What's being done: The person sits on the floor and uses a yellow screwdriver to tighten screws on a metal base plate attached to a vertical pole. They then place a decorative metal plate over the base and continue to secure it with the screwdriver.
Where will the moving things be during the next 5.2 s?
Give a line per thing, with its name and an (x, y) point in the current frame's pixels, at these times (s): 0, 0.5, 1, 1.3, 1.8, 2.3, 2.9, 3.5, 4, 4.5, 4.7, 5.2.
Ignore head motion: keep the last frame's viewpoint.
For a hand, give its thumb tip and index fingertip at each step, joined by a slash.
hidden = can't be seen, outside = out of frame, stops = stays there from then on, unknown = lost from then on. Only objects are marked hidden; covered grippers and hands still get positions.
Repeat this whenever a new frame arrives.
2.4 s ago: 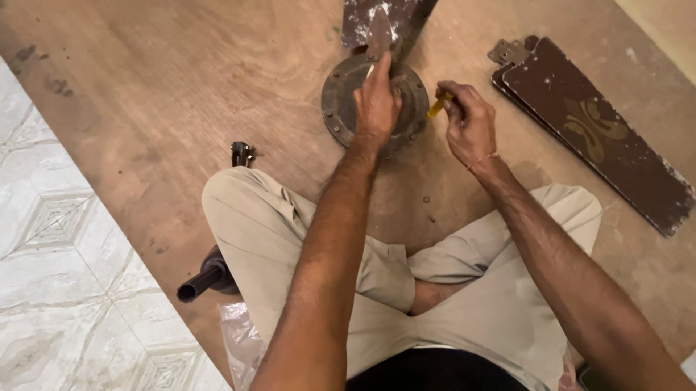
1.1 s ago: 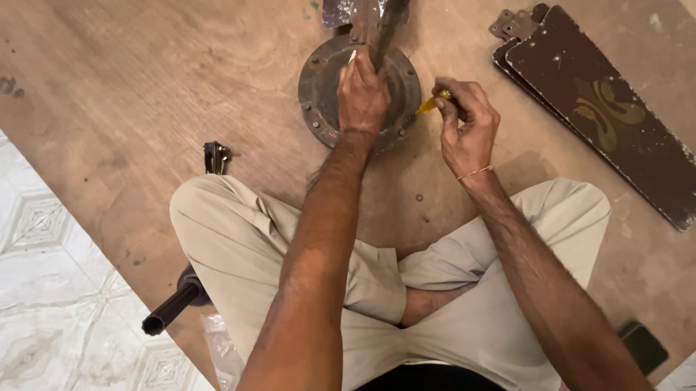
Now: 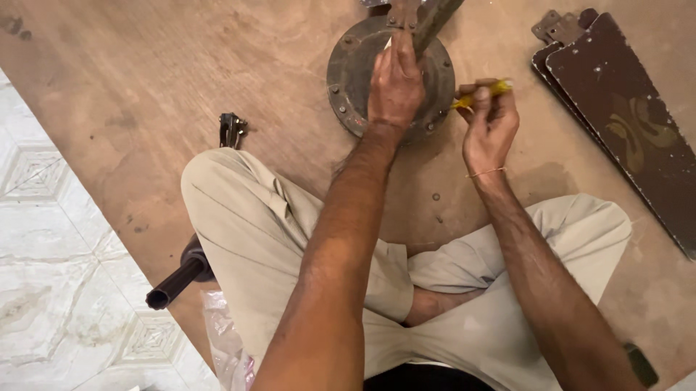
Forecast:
yellow screwdriver: (478, 95) (472, 128) (472, 131) (471, 125) (444, 119) (442, 118) (436, 119) (438, 119) stops
right hand: (486, 86)/(484, 79) (492, 120)/(480, 119) (487, 123)/(482, 120) (483, 116)/(482, 113) (436, 117)/(439, 112) (441, 121)/(456, 98) (449, 113)/(452, 97) (453, 113)/(450, 99) (452, 119)/(452, 104) (442, 121)/(447, 104) (445, 116)/(449, 104) (437, 119)/(447, 107)

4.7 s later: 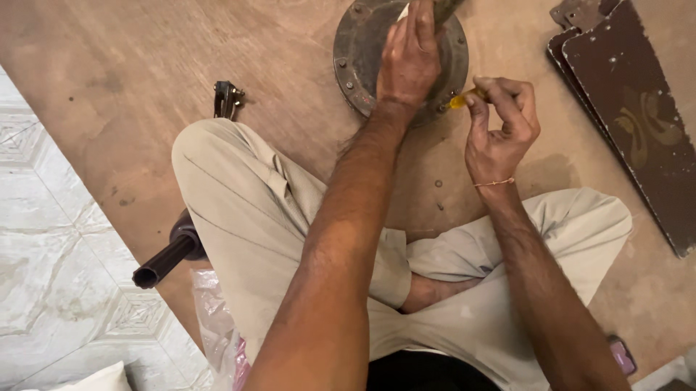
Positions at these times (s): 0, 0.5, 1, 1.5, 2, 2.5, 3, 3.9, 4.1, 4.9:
yellow screwdriver: (463, 99) (469, 98) (468, 101) (472, 104) (484, 100) (484, 97) (487, 95) (482, 97) (487, 95) hidden
right hand: (472, 94)/(479, 81) (464, 97)/(477, 84) (483, 99)/(486, 84) (480, 100)/(491, 87) (496, 102)/(501, 81) (494, 98)/(502, 76) (497, 96)/(507, 74) (494, 94)/(501, 72) (479, 98)/(496, 79) (490, 73)/(497, 64)

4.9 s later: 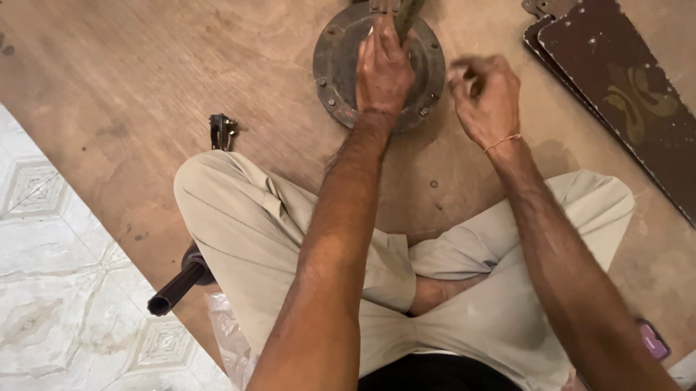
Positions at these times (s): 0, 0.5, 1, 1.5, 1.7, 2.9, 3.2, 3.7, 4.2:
right hand: (457, 74)/(462, 64) (439, 95)/(437, 88) (438, 94)/(436, 86) (442, 95)/(437, 84) (433, 95)/(442, 86) (442, 96)/(436, 89) (444, 95)/(439, 77) (451, 99)/(431, 86) (448, 94)/(434, 85)

